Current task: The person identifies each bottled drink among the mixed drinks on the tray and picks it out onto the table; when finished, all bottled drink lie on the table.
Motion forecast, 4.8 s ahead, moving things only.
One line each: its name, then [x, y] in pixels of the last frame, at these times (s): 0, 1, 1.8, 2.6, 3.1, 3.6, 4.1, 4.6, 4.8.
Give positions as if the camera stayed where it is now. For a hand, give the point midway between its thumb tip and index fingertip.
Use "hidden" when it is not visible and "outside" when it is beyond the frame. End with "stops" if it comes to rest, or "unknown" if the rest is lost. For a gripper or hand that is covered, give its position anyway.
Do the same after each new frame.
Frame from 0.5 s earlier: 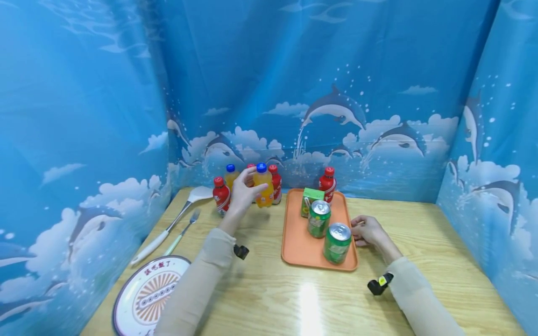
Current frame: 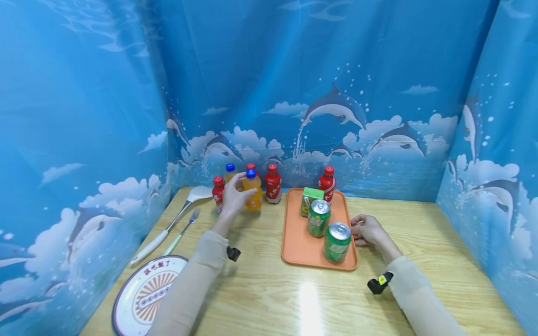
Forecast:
orange drink bottle with blue cap: [252, 191] [244, 198] stops
left hand: [251, 181] [242, 187] [239, 187] [277, 163] [312, 170] [323, 176] [328, 178] stops

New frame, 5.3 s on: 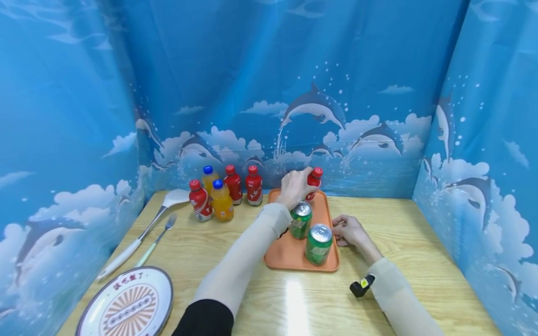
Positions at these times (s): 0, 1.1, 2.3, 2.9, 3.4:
red drink bottle with red cap: [313, 184] [316, 170] [290, 163] [263, 174] [251, 188]
left hand: [315, 180] [319, 162] [291, 152] [263, 165] [252, 181]

